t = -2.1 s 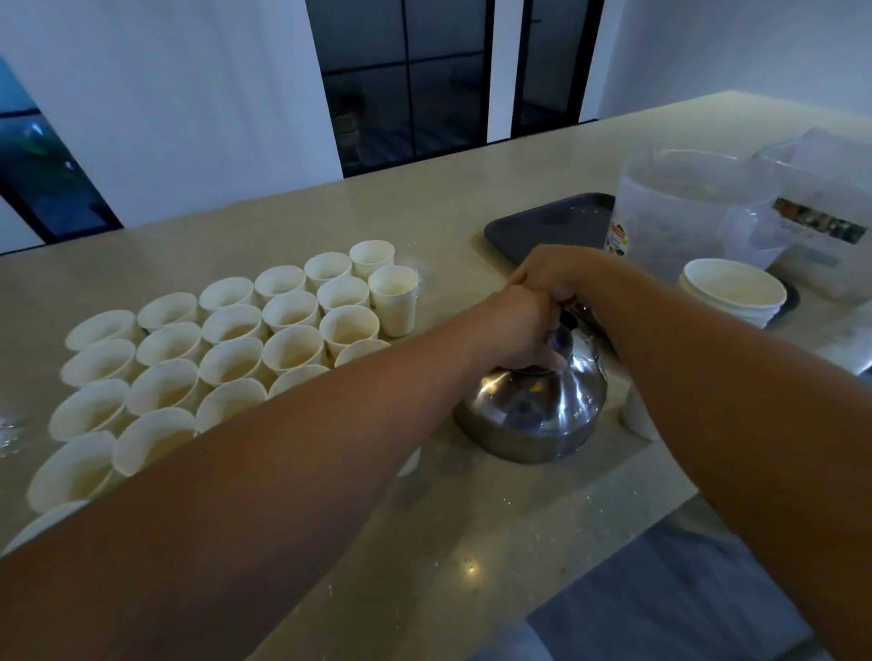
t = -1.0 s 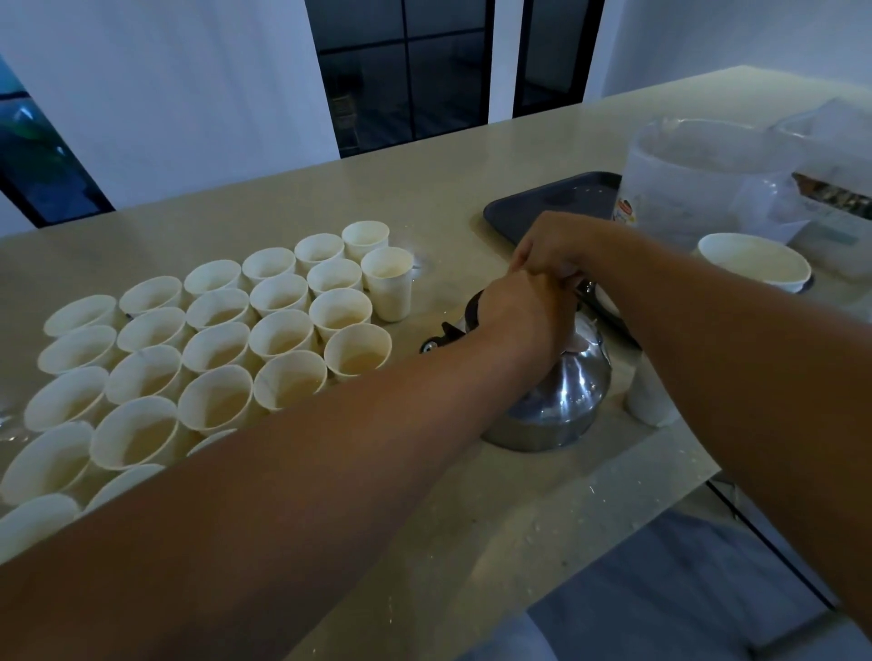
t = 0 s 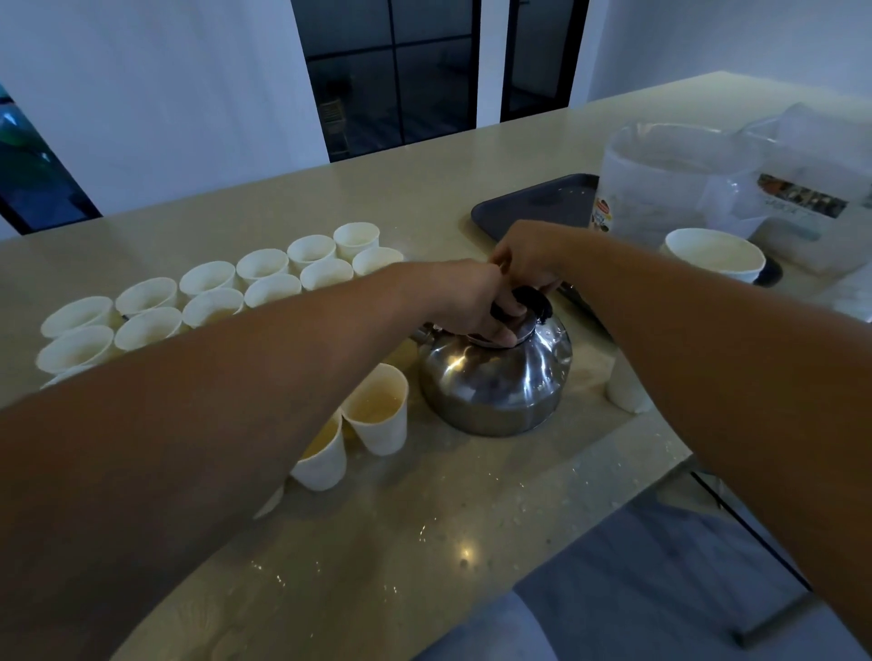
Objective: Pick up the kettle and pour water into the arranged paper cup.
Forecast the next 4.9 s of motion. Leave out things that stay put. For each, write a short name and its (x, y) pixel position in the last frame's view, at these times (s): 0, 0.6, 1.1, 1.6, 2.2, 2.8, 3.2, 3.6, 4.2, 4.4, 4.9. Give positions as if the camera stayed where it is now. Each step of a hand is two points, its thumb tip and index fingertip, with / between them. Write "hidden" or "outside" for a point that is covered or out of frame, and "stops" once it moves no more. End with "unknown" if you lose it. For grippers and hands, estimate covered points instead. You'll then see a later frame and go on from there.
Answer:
stainless steel kettle: (496, 365) (496, 366) (494, 367) (495, 369) (495, 363) (483, 364) (472, 305) (465, 292) (467, 283) (468, 279) (469, 273)
left hand: (513, 339)/(520, 314) (505, 336)/(520, 307) (495, 318)/(517, 308) (497, 344)/(518, 312) (448, 302)/(463, 273) (394, 278)/(424, 263) (391, 211)/(397, 198) (389, 210)/(402, 202) (379, 212)/(391, 203) stops
right hand: (503, 292)/(488, 285) (505, 284)/(486, 284) (510, 287)/(495, 290) (513, 287)/(496, 287) (461, 275)/(505, 293) (457, 272)/(461, 251) (441, 196)/(445, 176) (420, 188)/(428, 168) (401, 188)/(408, 171) (399, 187)/(406, 171) (393, 182)/(399, 168)

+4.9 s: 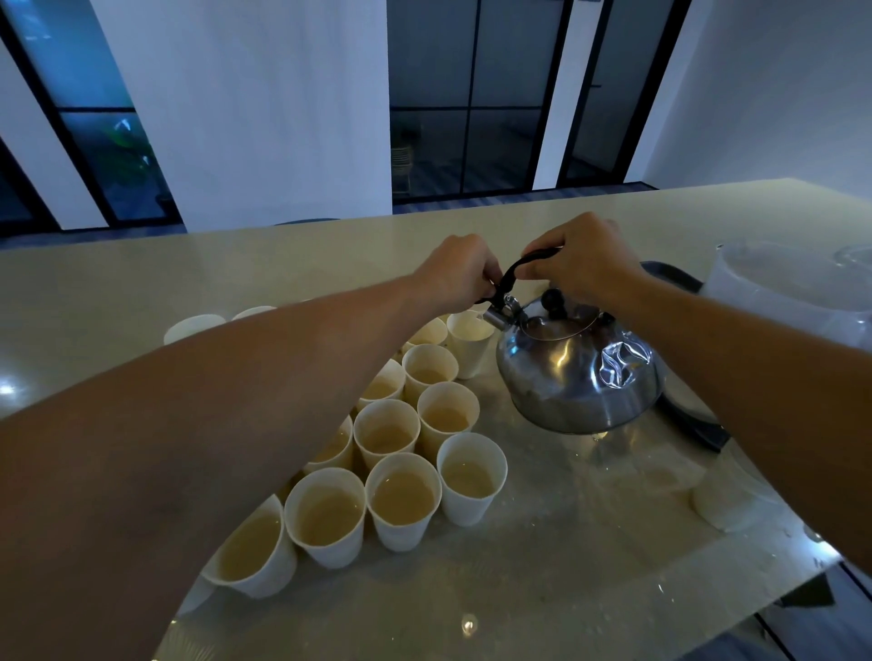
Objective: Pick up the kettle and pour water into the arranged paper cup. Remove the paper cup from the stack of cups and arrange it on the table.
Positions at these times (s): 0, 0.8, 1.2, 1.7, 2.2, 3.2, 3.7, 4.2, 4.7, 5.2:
stainless steel kettle: (575, 360) (572, 367) (568, 374) (581, 405) (589, 411) (597, 408) stops
short stack of white paper cups: (848, 408) (848, 408) (848, 408) (848, 408) (848, 408) (831, 432) (806, 425) (861, 345) (588, 314) (475, 334)
left hand: (490, 288)/(501, 277) (495, 291)/(505, 277) (499, 303)/(516, 287) (562, 411)/(563, 377) (570, 426)/(563, 393) (804, 517)/(744, 411) (812, 517)/(740, 423) (774, 537)/(711, 416) (571, 375)/(497, 274) (524, 343)/(473, 272)
right hand: (519, 265)/(524, 253) (524, 268)/(532, 256) (542, 271)/(545, 259) (577, 306)/(580, 302) (602, 311)/(602, 322) (789, 410)/(847, 378) (792, 457)/(862, 466) (837, 336)/(861, 283) (577, 304)/(602, 264) (515, 272)/(505, 292)

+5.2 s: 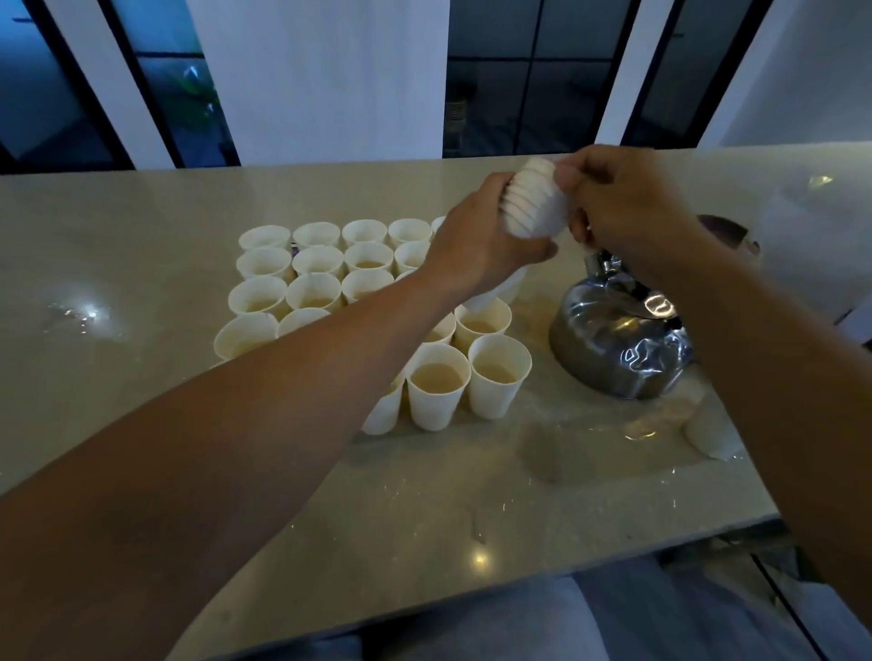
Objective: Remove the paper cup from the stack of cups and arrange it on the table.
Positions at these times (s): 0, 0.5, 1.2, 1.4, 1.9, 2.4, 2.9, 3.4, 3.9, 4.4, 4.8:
short stack of white paper cups: (515, 225) (510, 221) (469, 200) (471, 207) (502, 252) (495, 282) (505, 275) (496, 279) (479, 255) (487, 262) (501, 269)
white paper cup: hidden (586, 147) (526, 297) (522, 296) (536, 281) stops
white paper cup: hidden hidden hidden hidden hidden (550, 211) (549, 217) (545, 218) (563, 294) (539, 334) (551, 322)
left hand: (560, 241)/(519, 176) (555, 233)/(517, 177) (507, 176)/(454, 137) (511, 188)/(461, 141) (548, 232)/(506, 210) (553, 265)/(516, 216) (561, 267)/(532, 194) (546, 293)/(532, 202) (522, 236)/(477, 171) (524, 237)/(476, 176) (544, 249)/(498, 194)
right hand: (558, 165)/(547, 183) (632, 120)/(612, 124) (528, 303)/(522, 294) (523, 303)/(518, 295) (558, 201)/(531, 206) (587, 210)/(567, 219) (574, 236)/(560, 239) (577, 215)/(565, 218) (574, 293)/(574, 281) (539, 349)/(539, 338) (558, 282)/(551, 270)

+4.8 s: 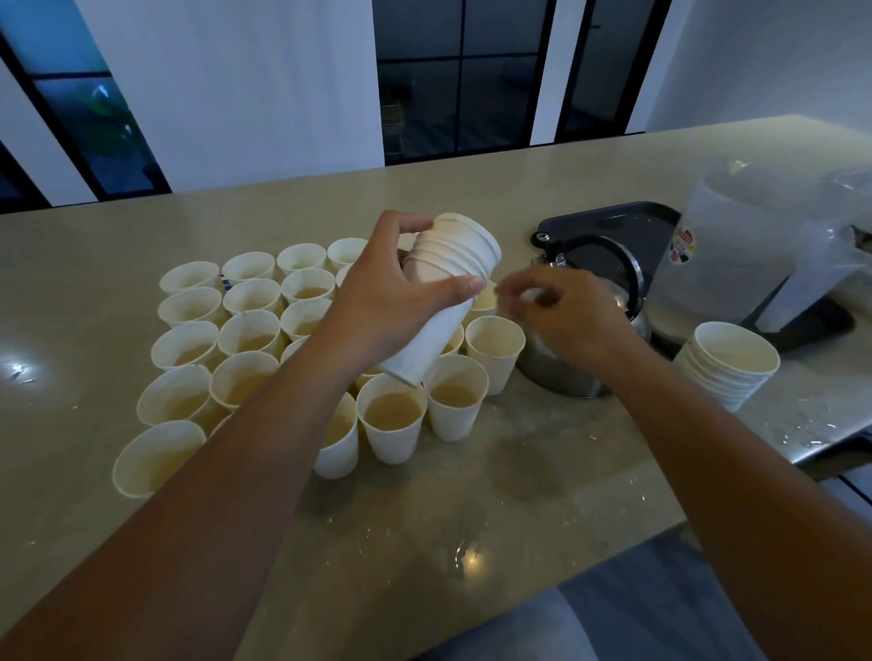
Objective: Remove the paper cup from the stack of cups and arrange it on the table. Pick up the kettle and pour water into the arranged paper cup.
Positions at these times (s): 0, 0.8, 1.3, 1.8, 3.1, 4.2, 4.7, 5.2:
stainless steel kettle: (579, 341) (579, 341) (579, 341) (579, 341) (589, 326) (601, 295) (594, 282) (596, 282)
short stack of white paper cups: (439, 297) (443, 312) (426, 350) (435, 373) (470, 472) stops
white paper cup: hidden (478, 251) (555, 239) (532, 387) (519, 394) stops
left hand: (481, 271)/(428, 215) (492, 287)/(442, 230) (478, 307)/(420, 254) (484, 335)/(418, 266) (572, 251)/(572, 184) (541, 221)/(540, 218) (513, 240)/(517, 232) (508, 244)/(510, 238)
right hand: (503, 297)/(494, 285) (513, 233)/(486, 227) (593, 195)/(601, 190) (533, 411)/(544, 398) (601, 202)/(603, 228) (566, 200)/(585, 219) (540, 192)/(568, 211) (533, 191)/(559, 214)

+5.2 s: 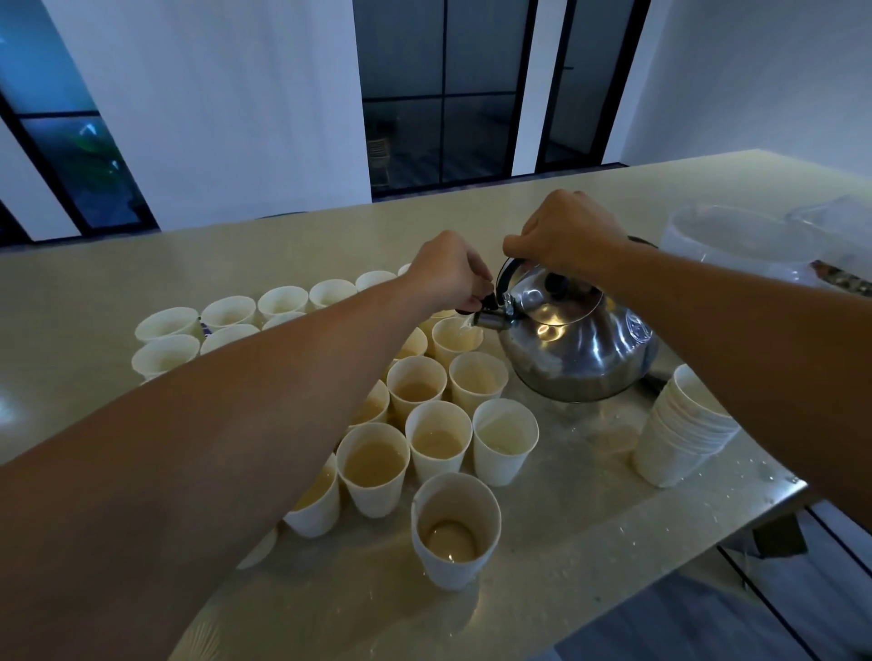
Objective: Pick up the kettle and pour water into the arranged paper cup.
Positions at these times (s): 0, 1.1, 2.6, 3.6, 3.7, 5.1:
stainless steel kettle: (574, 331) (573, 333) (604, 349) (601, 356) (597, 358) (613, 371)
left hand: (488, 289)/(489, 283) (490, 284)/(493, 273) (526, 321)/(527, 313) (537, 318)/(533, 308) (546, 319)/(537, 308) (552, 364)/(530, 353)
right hand: (510, 240)/(535, 262) (511, 240)/(533, 261) (535, 256)/(564, 279) (549, 256)/(577, 279) (556, 256)/(591, 280) (533, 295)/(578, 310)

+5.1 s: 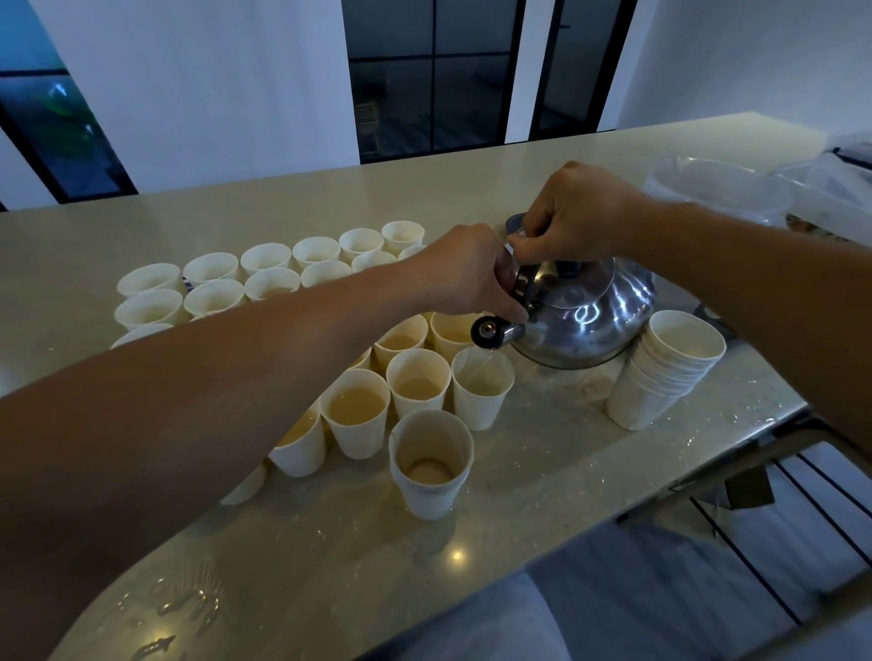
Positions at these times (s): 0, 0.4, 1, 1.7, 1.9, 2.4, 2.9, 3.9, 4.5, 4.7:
stainless steel kettle: (579, 303) (576, 309) (571, 304) (562, 278) (546, 236) (273, 213) outside outside outside outside
left hand: (528, 308)/(508, 299) (529, 305)/(514, 294) (516, 237)/(521, 242) (515, 242)/(512, 227) (513, 169)/(489, 137) (234, 17)/(215, 48) outside outside (376, 383)/(380, 335) (465, 408)/(456, 349)
right hand: (510, 240)/(553, 254) (519, 236)/(563, 251) (555, 203)/(582, 233) (526, 189)/(568, 210) (512, 127)/(555, 155) outside outside outside (389, 342)/(371, 330) (494, 365)/(478, 353)

